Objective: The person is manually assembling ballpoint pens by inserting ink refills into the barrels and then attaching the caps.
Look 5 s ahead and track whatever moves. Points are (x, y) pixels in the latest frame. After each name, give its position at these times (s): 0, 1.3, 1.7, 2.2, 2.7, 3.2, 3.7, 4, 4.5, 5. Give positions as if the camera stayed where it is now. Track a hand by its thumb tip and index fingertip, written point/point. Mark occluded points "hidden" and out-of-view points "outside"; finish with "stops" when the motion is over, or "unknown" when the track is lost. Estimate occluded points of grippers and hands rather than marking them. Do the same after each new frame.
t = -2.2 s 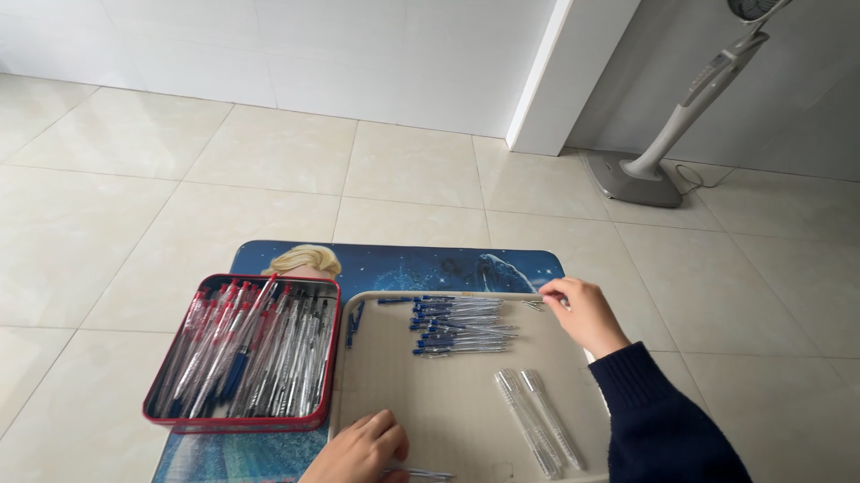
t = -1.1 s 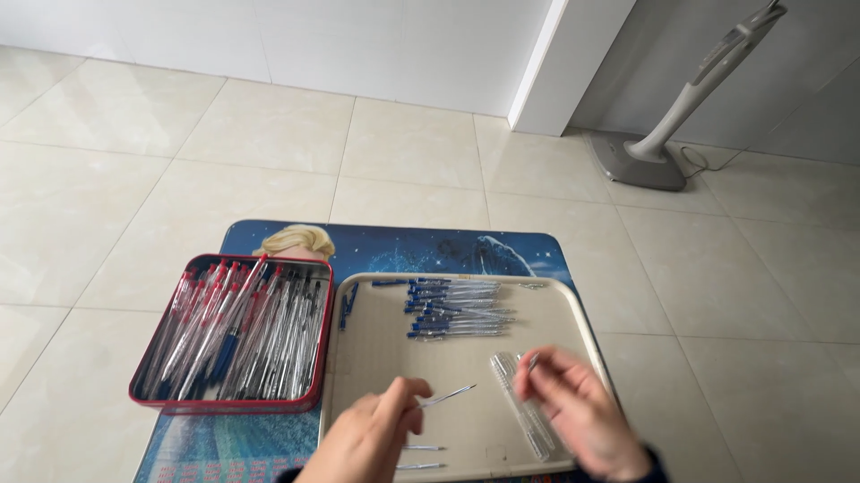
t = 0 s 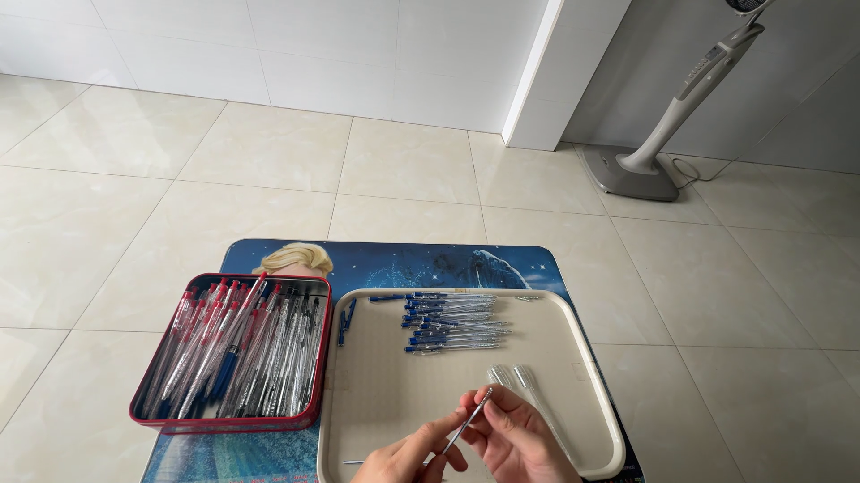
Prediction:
clear pen barrel: (528, 385) (531, 407) (489, 412) (489, 411) (462, 435) (510, 394) (494, 404) (480, 409) (464, 423) (464, 417)
blue pen plunger cap: (351, 313) (351, 313) (351, 313) (351, 313) (351, 313) (347, 317) (344, 321) (406, 369) (431, 410) (450, 407)
left hand: (435, 458)/(464, 420) (420, 451)/(453, 420) (423, 452)/(446, 425) (414, 447)/(443, 421) (429, 447)/(449, 423) (349, 333)/(338, 327) (372, 352)/(358, 353) (385, 385)/(385, 382) (409, 407)/(414, 407) (443, 423)/(434, 420)
right hand: (488, 410)/(474, 401) (525, 407)/(525, 390) (495, 423)/(497, 406) (497, 421)/(499, 407) (465, 442)/(463, 429) (509, 407)/(505, 393) (492, 420)/(489, 407) (485, 426)/(480, 414) (464, 435)/(458, 426) (465, 429)/(466, 408)

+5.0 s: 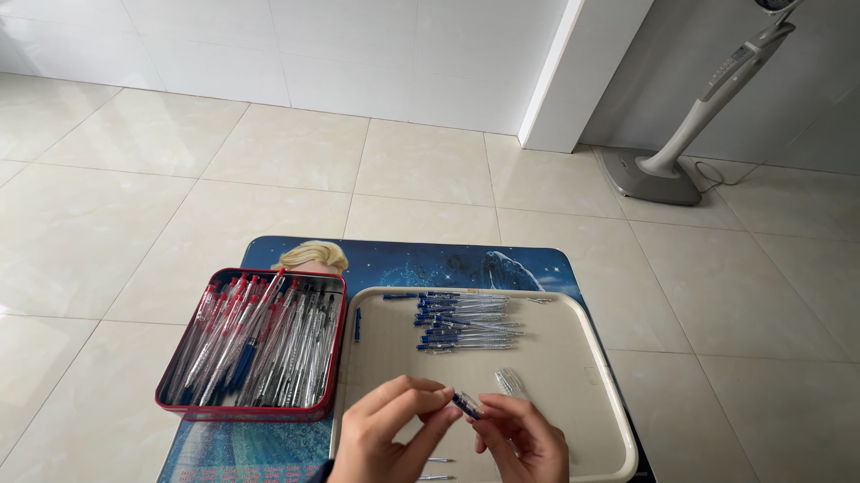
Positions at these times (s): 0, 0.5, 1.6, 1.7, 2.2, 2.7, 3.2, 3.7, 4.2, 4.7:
clear pen barrel: (476, 412) (480, 418) (480, 313) (469, 310) hidden hidden hidden hidden hidden hidden
clear pen barrel: (513, 384) (513, 384) (513, 384) (513, 384) (513, 384) (513, 384) (513, 384) (513, 384) (525, 397) (505, 399)
thin ink refill: (438, 460) (438, 460) (438, 460) (438, 460) (421, 446) (420, 404) (511, 439) (506, 425) (470, 408) (457, 417)
left hand: (455, 417)/(446, 414) (429, 408)/(447, 402) (418, 444)/(413, 438) (419, 451)/(414, 442) (401, 454)/(394, 447) (395, 433)/(388, 430) (492, 480)/(512, 460) outside/(501, 445) (448, 481)/(469, 425) (438, 475)/(465, 439)
right hand: (477, 427)/(478, 407) (474, 431)/(481, 418) (469, 314)/(470, 312) (470, 309)/(471, 307) (550, 307)/(546, 303) (572, 311)/(565, 307) (528, 415)/(520, 415) (515, 433)/(513, 433) (521, 402)/(524, 393) (513, 412)/(514, 395)

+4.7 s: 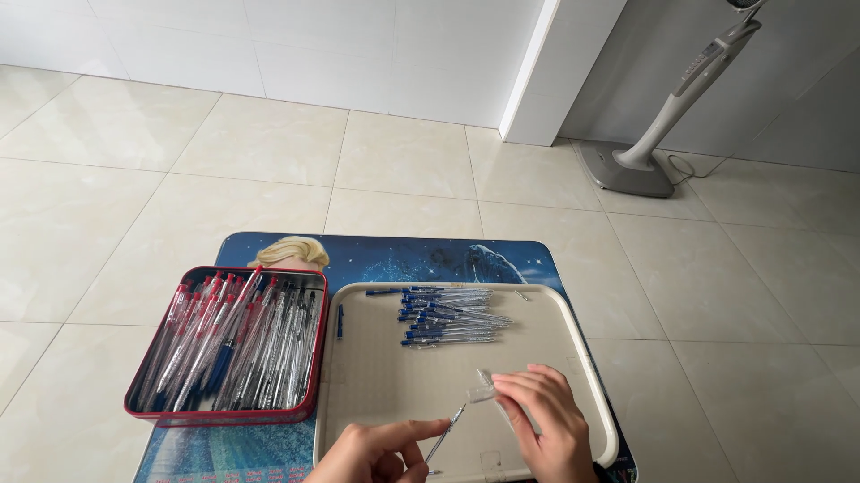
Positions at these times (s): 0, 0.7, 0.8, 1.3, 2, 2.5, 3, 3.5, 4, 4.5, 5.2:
clear pen barrel: (489, 393) (486, 404) (493, 400) (477, 413) (460, 422) (457, 424) (459, 441) (460, 429) (459, 424) (455, 427) (462, 418)
blue pen plunger cap: (340, 321) (340, 321) (348, 324) (378, 337) (412, 428) (428, 427) (444, 443) (439, 429) (444, 422) (442, 427) (442, 416)
left hand: (422, 472)/(449, 434) (404, 337)/(407, 325) (382, 321)/(369, 319) (379, 372)/(384, 369) (383, 436)/(397, 427) (396, 444)/(412, 439) (435, 451)/(440, 436) (421, 417)/(423, 437) (429, 426)/(425, 428) (427, 415)/(440, 406) (374, 383)/(411, 383)
right hand: (497, 405)/(497, 387) (486, 419)/(481, 407) (489, 417)/(486, 405) (482, 429)/(482, 416) (465, 433)/(471, 422) (462, 434)/(467, 426) (461, 451)/(469, 434) (462, 437)/(472, 424) (459, 437)/(465, 420) (460, 436)/(460, 428) (470, 431)/(469, 417)

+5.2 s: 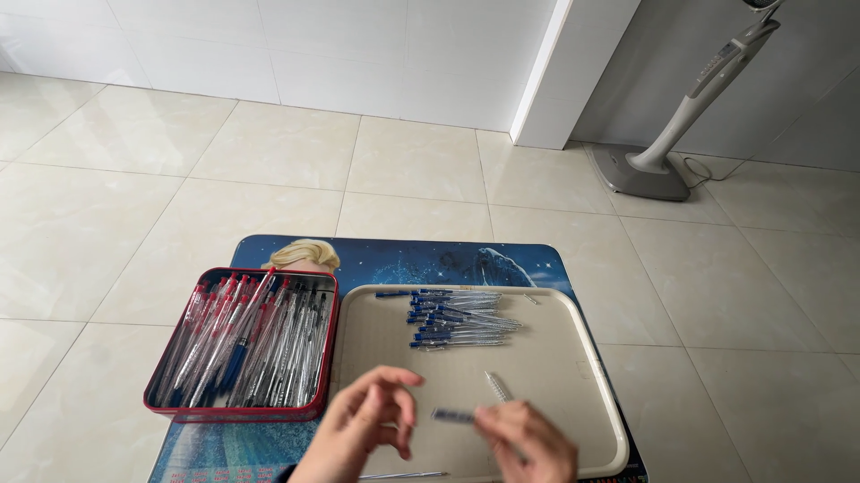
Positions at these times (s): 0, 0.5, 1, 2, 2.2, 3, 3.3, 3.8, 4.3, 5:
clear pen barrel: (470, 419) (468, 299) hidden hidden hidden hidden hidden hidden hidden hidden
clear pen barrel: (499, 388) (499, 388) (499, 388) (499, 388) (499, 388) (499, 388) (499, 388) (518, 407) (527, 382) (509, 400)
thin ink refill: (404, 475) (404, 475) (404, 475) (467, 416) (483, 419) (487, 423) (487, 428) (468, 428) (476, 446) (477, 413)
left hand: (384, 382)/(420, 382) (417, 475)/(408, 462) (394, 430)/(394, 432) (438, 427)/(430, 426) (452, 435)/(464, 425) (456, 444)/(475, 431) (457, 449)/(472, 435) (442, 445)/(460, 434) (450, 462)/(468, 452) (476, 417)/(472, 393)
right hand: (478, 431)/(477, 418) (465, 304)/(461, 295) (542, 295)/(541, 296) (516, 383)/(505, 382) (512, 392)/(498, 384) (503, 401)/(493, 395) (483, 432)/(473, 424) (519, 422)/(518, 422) (530, 382)/(519, 366) (519, 386)/(491, 386)

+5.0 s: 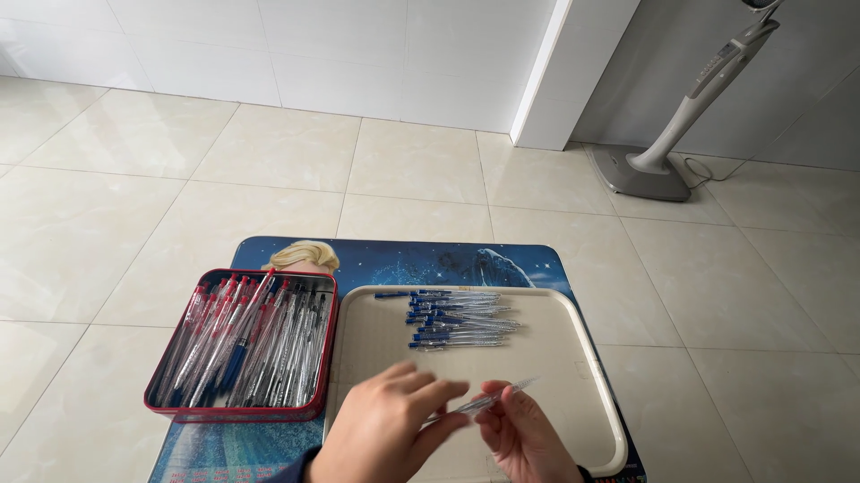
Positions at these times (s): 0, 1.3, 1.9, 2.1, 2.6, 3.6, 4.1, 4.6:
clear pen barrel: (492, 398) (511, 390) (506, 395) (505, 394) (495, 395) (485, 411) (481, 425) (450, 332)
blue pen plunger cap: (391, 295) (450, 401) (460, 399) (464, 398) (460, 399) (462, 408) (459, 428) hidden
left hand: (465, 416)/(461, 393) (427, 412)/(437, 406) (432, 412)/(445, 401) (433, 415)/(445, 403) (440, 405)/(446, 383) (448, 424)/(450, 415) (447, 442)/(441, 432) (438, 337)/(439, 328)
right hand: (511, 387)/(484, 387) (511, 386)/(500, 379) (505, 390)/(494, 386) (506, 388)/(496, 384) (507, 386)/(492, 385) (482, 403)/(474, 395) (474, 419)/(467, 405) (486, 392)/(475, 367)

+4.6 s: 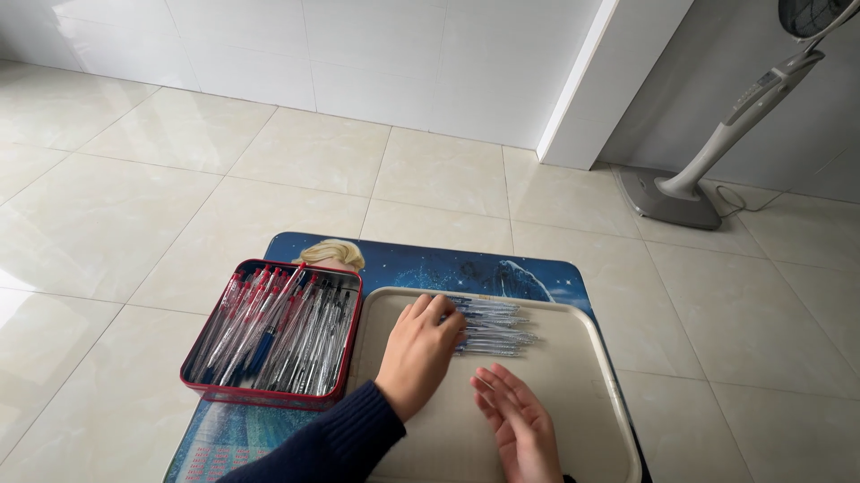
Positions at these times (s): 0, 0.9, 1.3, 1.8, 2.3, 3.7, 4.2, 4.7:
clear pen barrel: hidden hidden (304, 322) (493, 410) (505, 398) (514, 401) (512, 406) (494, 404)
black pen plunger cap: hidden hidden hidden hidden (467, 400) (410, 349) (387, 341) (387, 341)
left hand: (460, 336)/(461, 326) (300, 336)/(297, 336) (314, 345)/(301, 351) (459, 420)/(438, 411) (443, 412)/(445, 406) (383, 388)/(397, 370) (431, 397)/(433, 391) (450, 401)/(451, 372)
right hand: (502, 395)/(492, 371) (497, 401)/(485, 375) (498, 407)/(487, 385) (479, 419)/(459, 416) (497, 405)/(491, 394) (500, 406)/(490, 398) (487, 414)/(486, 400) (479, 420)/(475, 410)

